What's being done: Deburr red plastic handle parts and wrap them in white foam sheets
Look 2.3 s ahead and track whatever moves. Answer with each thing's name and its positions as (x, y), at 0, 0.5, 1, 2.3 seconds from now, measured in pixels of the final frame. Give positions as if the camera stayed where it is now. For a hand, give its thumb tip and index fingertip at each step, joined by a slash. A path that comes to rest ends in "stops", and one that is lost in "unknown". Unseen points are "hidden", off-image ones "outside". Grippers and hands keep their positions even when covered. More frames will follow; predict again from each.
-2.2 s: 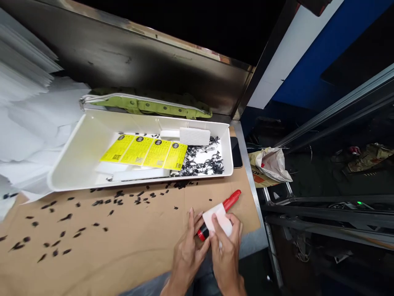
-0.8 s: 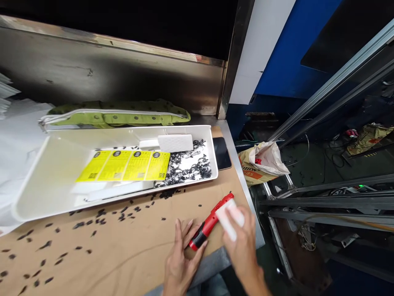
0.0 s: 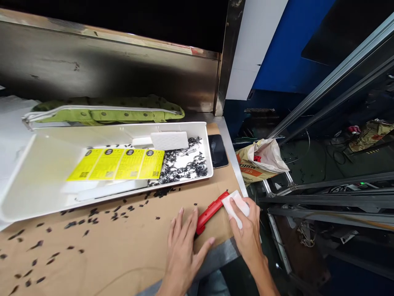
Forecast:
red and black plastic handle: (209, 214) (214, 220) stops
white sponge pad with pink stain: (236, 207) (237, 215) (235, 201) (231, 202)
left hand: (206, 234)/(197, 211) (209, 227)/(211, 215) (208, 224)/(211, 217) (207, 224)/(201, 209)

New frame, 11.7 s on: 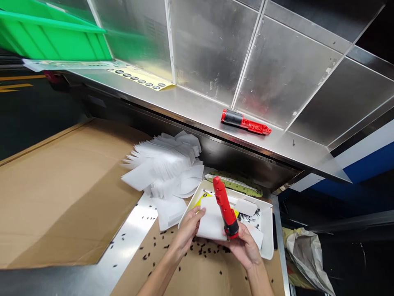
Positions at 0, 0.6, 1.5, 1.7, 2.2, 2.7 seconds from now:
red and black plastic handle: (225, 209) (264, 215) (238, 237) (244, 237) (241, 243) (237, 251)
white foam sleeve: (211, 222) (197, 226) (214, 214) (209, 214) (202, 217) (220, 223)
left hand: (211, 206)/(211, 206) (203, 226)/(201, 214) (218, 213)/(216, 211) (217, 213)/(212, 212) (219, 220)/(217, 217) (234, 255)/(233, 232)
right hand: (240, 231)/(231, 223) (267, 246)/(255, 239) (254, 267)/(257, 254) (258, 267)/(262, 258) (257, 276)/(261, 264) (256, 284)/(261, 270)

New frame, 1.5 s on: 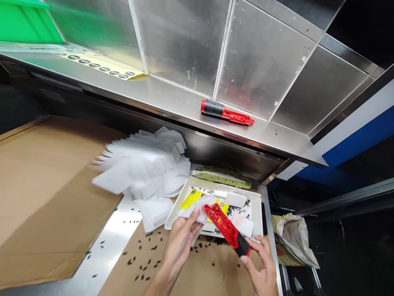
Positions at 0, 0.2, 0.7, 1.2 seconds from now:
red and black plastic handle: (227, 229) (232, 228) (229, 234) (224, 242)
white foam sleeve: (199, 210) (194, 210) (186, 213) (205, 217)
left hand: (204, 208)/(202, 206) (202, 208)/(198, 207) (204, 214)/(203, 213) (220, 246)/(220, 225)
right hand: (242, 254)/(245, 242) (246, 254)/(250, 245) (245, 262)/(248, 251) (243, 270)/(248, 256)

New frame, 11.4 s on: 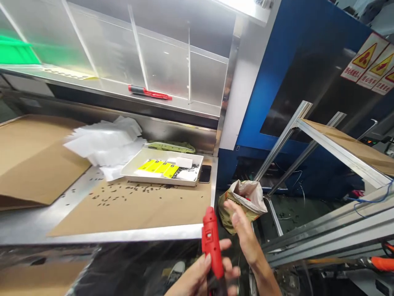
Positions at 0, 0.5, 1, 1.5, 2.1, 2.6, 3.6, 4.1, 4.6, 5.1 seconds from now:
red and black plastic handle: (213, 251) (152, 229) (130, 202) (116, 191) (124, 174) (138, 181) (103, 155) (118, 167) (131, 178) (138, 181)
small dark deburring tool: hidden hidden hidden hidden hidden hidden hidden hidden (185, 167) (175, 175)
left hand: (203, 246)/(217, 237) (153, 229)/(164, 222) (133, 203)/(145, 200) (126, 188)/(136, 189) (126, 175)/(136, 173) (138, 180)/(147, 181) (109, 153)/(106, 157) unknown
right hand: (238, 217)/(226, 208) (173, 241)/(173, 246) (146, 203)/(150, 207) (135, 183)/(138, 189) (136, 177)/(140, 177) (140, 188)/(138, 182) (182, 179)/(179, 177) (189, 174)/(190, 174) (181, 164)/(183, 170) (174, 168)/(177, 174)

